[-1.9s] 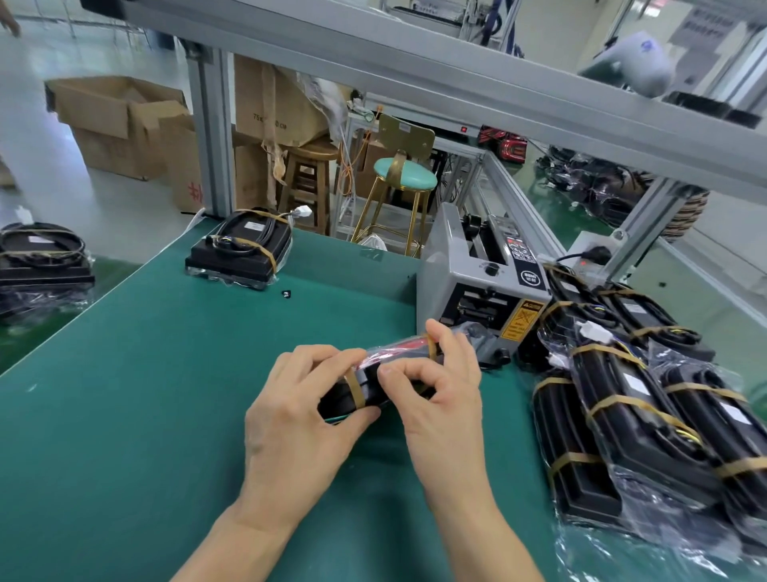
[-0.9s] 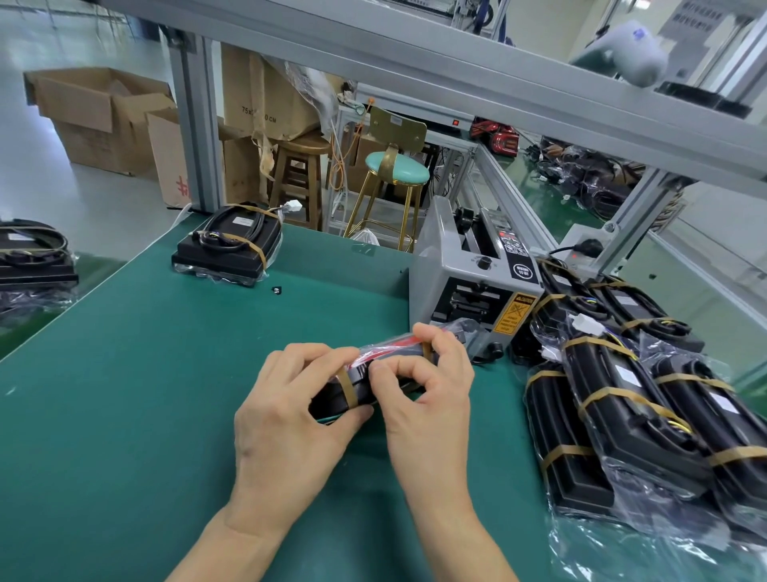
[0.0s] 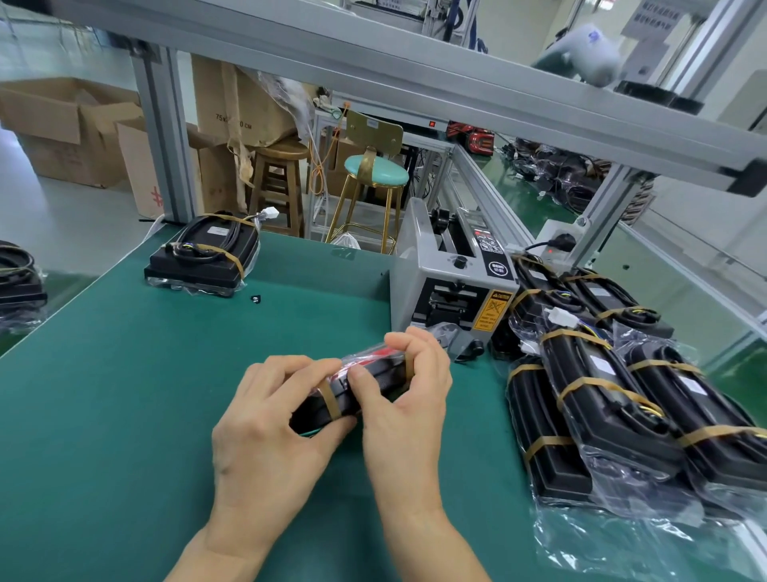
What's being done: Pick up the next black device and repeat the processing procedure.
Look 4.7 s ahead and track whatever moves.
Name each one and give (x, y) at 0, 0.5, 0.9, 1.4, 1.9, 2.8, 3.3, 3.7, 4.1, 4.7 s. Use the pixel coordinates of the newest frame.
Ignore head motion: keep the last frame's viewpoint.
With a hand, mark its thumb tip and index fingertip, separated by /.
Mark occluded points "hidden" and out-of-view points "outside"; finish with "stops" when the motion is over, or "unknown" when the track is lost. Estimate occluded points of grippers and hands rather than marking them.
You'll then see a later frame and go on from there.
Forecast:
left hand: (348, 413)/(338, 364) (314, 424)/(313, 367) (426, 395)/(434, 314) (388, 390)/(393, 335) (401, 389)/(403, 336) (402, 386)/(397, 335) (400, 384)/(395, 335) (404, 378)/(392, 329) (410, 384)/(394, 339) (408, 383)/(393, 344)
right hand: (349, 372)/(376, 341) (409, 358)/(420, 305) (425, 347)/(413, 338) (449, 333)/(449, 331) (457, 297)/(459, 303) (463, 311)/(460, 324) (453, 299)/(457, 302) (428, 335)/(422, 339) (411, 353)/(405, 362) (410, 360)/(403, 370)

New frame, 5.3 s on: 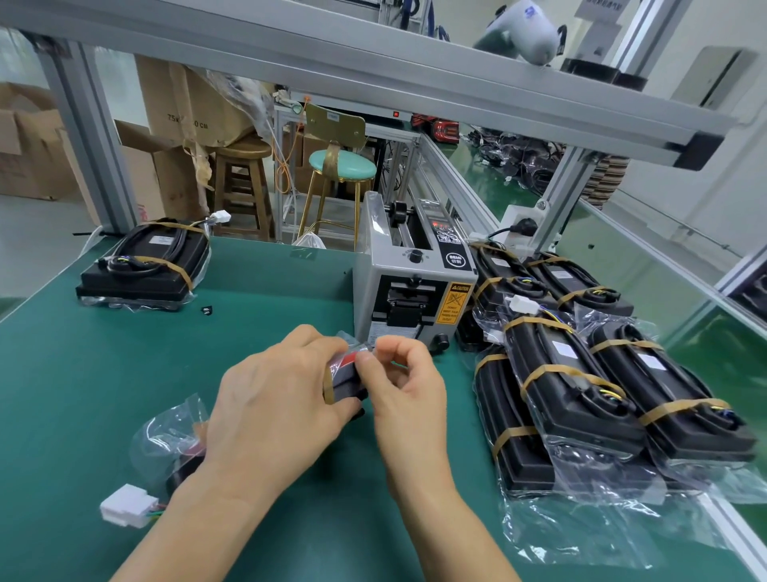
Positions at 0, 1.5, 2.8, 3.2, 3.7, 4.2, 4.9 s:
black device with rubber bands and plastic wrap: (297, 402) (247, 354) (275, 355) (266, 343) (281, 345) stops
left hand: (363, 393)/(349, 355) (259, 287)/(264, 290) (266, 431)/(280, 312) (284, 406)/(274, 318) (293, 396)/(287, 324) (305, 384)/(292, 316) (313, 381)/(292, 310)
right hand: (364, 354)/(371, 346) (295, 361)/(251, 250) (305, 276)/(324, 315) (425, 311)/(416, 305) (414, 297)/(417, 302) (321, 313)/(315, 325) (310, 322)/(304, 326)

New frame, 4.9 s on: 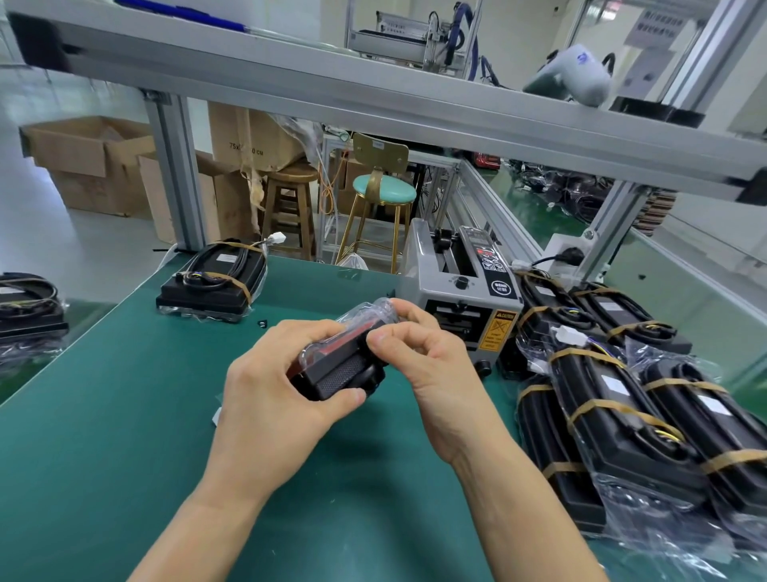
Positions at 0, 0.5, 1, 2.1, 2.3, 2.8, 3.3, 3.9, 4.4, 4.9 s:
black device with rubber bands and plastic wrap: (342, 360) (341, 359) (342, 359) (350, 385) (339, 401) (341, 405) (338, 412) (348, 403) (358, 398) (357, 403)
left hand: (368, 397)/(355, 330) (367, 398)/(356, 333) (360, 400)/(355, 336) (251, 401)/(234, 307) (298, 403)/(301, 347) (287, 406)/(299, 394) (258, 345)/(254, 345) (323, 458)/(312, 374) (344, 460)/(320, 386) (347, 465)/(322, 390)
right hand: (366, 341)/(361, 345) (362, 340)/(359, 347) (367, 342)/(376, 334) (365, 397)/(354, 340) (351, 413)/(339, 356) (362, 420)/(345, 364) (370, 426)/(343, 378) (382, 418)/(351, 355) (465, 323)/(459, 335) (458, 321)/(466, 329)

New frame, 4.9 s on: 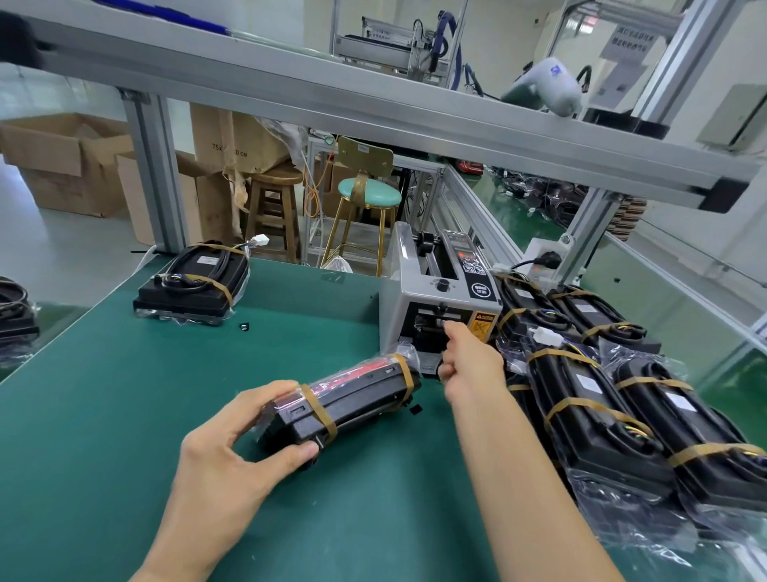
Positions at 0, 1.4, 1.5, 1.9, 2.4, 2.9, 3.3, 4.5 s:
black device with rubber bands and plastic wrap: (338, 404) (320, 416) (320, 416) (320, 417) (322, 411) (326, 420) (331, 422) (329, 415)
left hand: (328, 466)/(302, 392) (337, 456)/(314, 402) (336, 455)/(314, 402) (332, 459)/(315, 402) (312, 474)/(287, 396) (336, 433)/(341, 370) (351, 417)/(359, 384) (343, 458)/(350, 402)
right hand: (439, 323)/(447, 331) (316, 413)/(309, 425) (313, 413)/(305, 426) (317, 415)/(330, 391) (325, 418)/(363, 357) (378, 386)/(370, 376) (451, 327)/(444, 333) (443, 323)/(441, 327)

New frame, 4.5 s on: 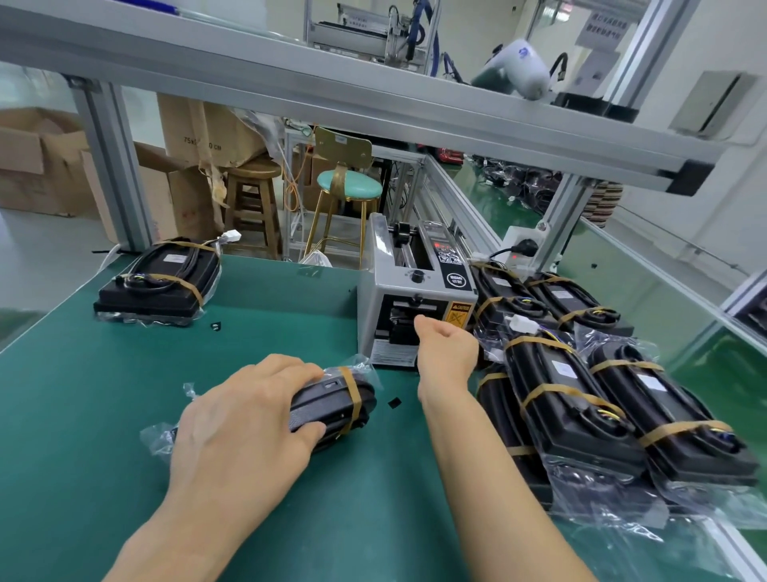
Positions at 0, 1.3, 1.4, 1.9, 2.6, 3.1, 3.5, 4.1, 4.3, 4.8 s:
black device with rubber bands and plastic wrap: (300, 414) (287, 415) (288, 415) (289, 413) (290, 416) (293, 415) (294, 410) (318, 431) (287, 397) (268, 338)
left hand: (315, 457)/(320, 400) (325, 432)/(328, 388) (325, 435)/(327, 390) (319, 439)/(315, 392) (318, 448)/(329, 410) (316, 441)/(323, 395) (259, 447)/(267, 359) (262, 450)/(268, 352) (236, 405)/(241, 339) (223, 351)/(232, 308)
right hand: (419, 315)/(417, 318) (340, 383)/(326, 386) (338, 383)/(325, 387) (338, 385)/(324, 387) (349, 379)/(366, 364) (325, 385)/(352, 361) (394, 381)/(375, 332) (382, 319)/(377, 331) (410, 341)/(404, 352) (282, 392)/(319, 328)

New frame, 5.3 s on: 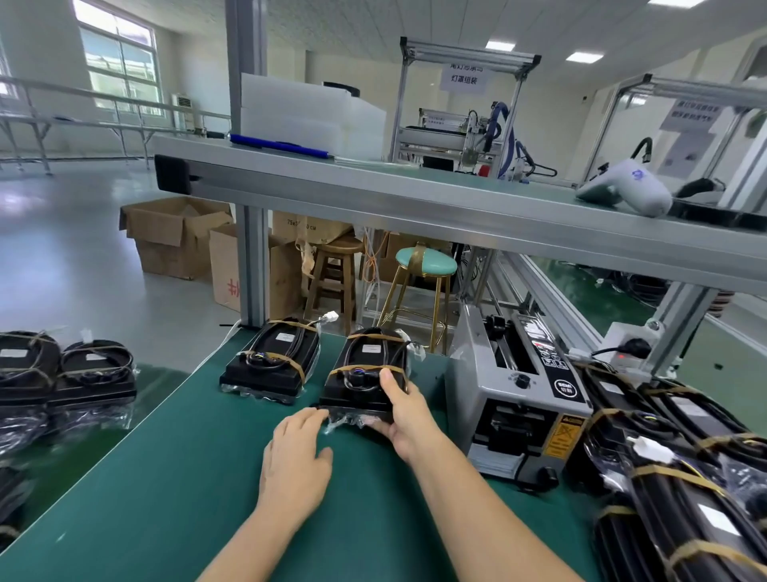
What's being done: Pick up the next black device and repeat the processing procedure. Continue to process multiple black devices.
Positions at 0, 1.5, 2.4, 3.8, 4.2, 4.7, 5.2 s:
black device with rubber bands and plastic wrap: (713, 540) (714, 557) (490, 543) (393, 491) stops
left hand: (324, 441)/(321, 402) (448, 524)/(457, 483) outside/(512, 457) (408, 560)/(425, 470) (416, 548)/(425, 459) (409, 543)/(421, 464) (421, 528)/(414, 456)
right hand: (378, 374)/(381, 378) outside/(720, 503) (604, 560)/(593, 495) (482, 451)/(467, 464) (524, 431)/(520, 434) (514, 420)/(518, 427) (452, 485)/(452, 507)

